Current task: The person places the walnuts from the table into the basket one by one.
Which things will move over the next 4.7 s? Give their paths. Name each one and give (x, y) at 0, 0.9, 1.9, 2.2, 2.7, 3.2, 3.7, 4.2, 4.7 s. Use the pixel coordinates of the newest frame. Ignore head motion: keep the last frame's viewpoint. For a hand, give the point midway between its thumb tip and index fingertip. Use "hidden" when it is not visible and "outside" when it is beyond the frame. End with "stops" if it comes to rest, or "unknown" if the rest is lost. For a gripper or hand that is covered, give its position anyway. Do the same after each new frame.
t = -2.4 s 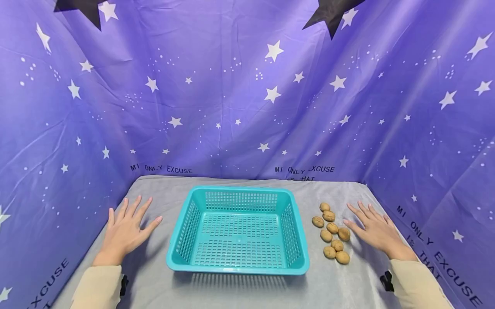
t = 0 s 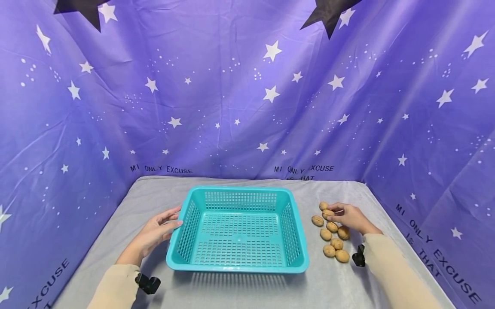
brown walnut: (328, 215) (314, 190) (233, 201) (221, 214) (218, 218) stops
right hand: (331, 215) (318, 191) (235, 203) (223, 216) (221, 217) (230, 201) (275, 183) (319, 194) (329, 207)

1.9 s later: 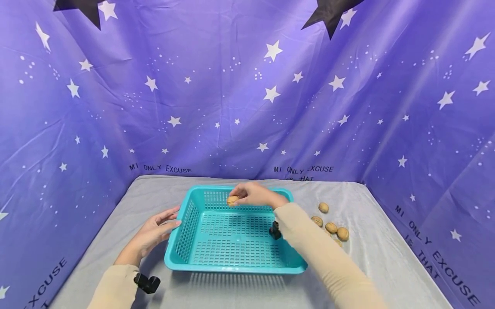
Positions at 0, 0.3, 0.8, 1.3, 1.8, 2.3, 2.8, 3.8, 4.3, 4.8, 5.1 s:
brown walnut: (233, 201) (220, 214) (218, 218) stops
brown walnut: (323, 208) (323, 208) (323, 208) (323, 208) (323, 208) (323, 208) (325, 207) (295, 181) (253, 190) (236, 209) (231, 216)
right hand: (234, 203) (222, 216) (220, 217) (229, 201) (274, 183) (318, 195) (329, 208) (297, 181) (255, 191) (237, 210) (231, 217)

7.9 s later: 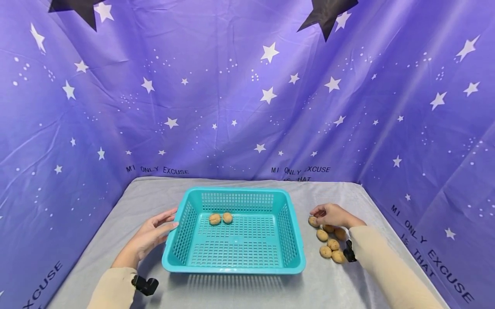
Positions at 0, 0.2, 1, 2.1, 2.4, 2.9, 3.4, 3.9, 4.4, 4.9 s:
brown walnut: (313, 221) (314, 221) (310, 201) (260, 193) (248, 198) (239, 212) (239, 218) stops
right hand: (317, 220) (317, 221) (313, 200) (261, 194) (249, 199) (240, 213) (240, 217) (242, 210) (254, 196) (288, 195)

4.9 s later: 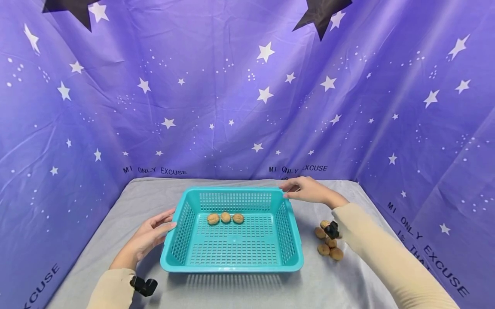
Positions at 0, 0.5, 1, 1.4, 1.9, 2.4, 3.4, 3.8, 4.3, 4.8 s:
brown walnut: (325, 225) (325, 225) (325, 225) (326, 224) (318, 207) (300, 191) (250, 204) (251, 214) (250, 219) (251, 219)
right hand: (286, 194) (313, 203) (327, 223) (328, 224) (320, 205) (301, 189) (250, 204) (251, 214) (250, 218) (251, 208)

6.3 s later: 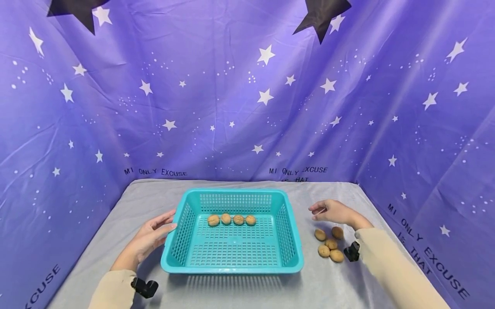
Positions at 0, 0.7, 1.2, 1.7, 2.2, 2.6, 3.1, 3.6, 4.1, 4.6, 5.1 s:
brown walnut: (320, 235) (320, 235) (318, 220) (306, 201) (278, 199) (247, 207) (221, 222) (210, 232) stops
right hand: (315, 216) (323, 236) (319, 221) (308, 200) (278, 199) (246, 208) (220, 223) (209, 233) (209, 233) (217, 226) (234, 214)

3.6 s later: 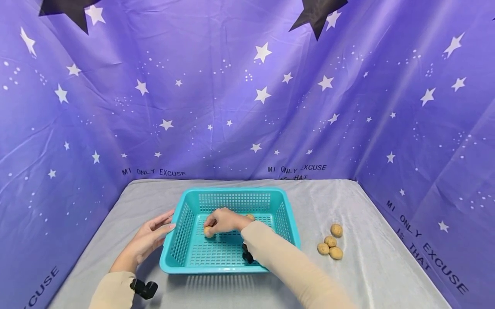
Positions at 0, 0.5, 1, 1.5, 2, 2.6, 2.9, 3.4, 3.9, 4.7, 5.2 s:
brown walnut: (336, 230) (336, 230) (336, 230) (336, 230) (336, 230) (336, 230) (336, 230) (336, 230) (331, 218) (289, 193) (248, 204)
right hand: (208, 233) (208, 232) (215, 226) (233, 214) (266, 205) (316, 209) (333, 220) (339, 229) (333, 217) (291, 194) (249, 205)

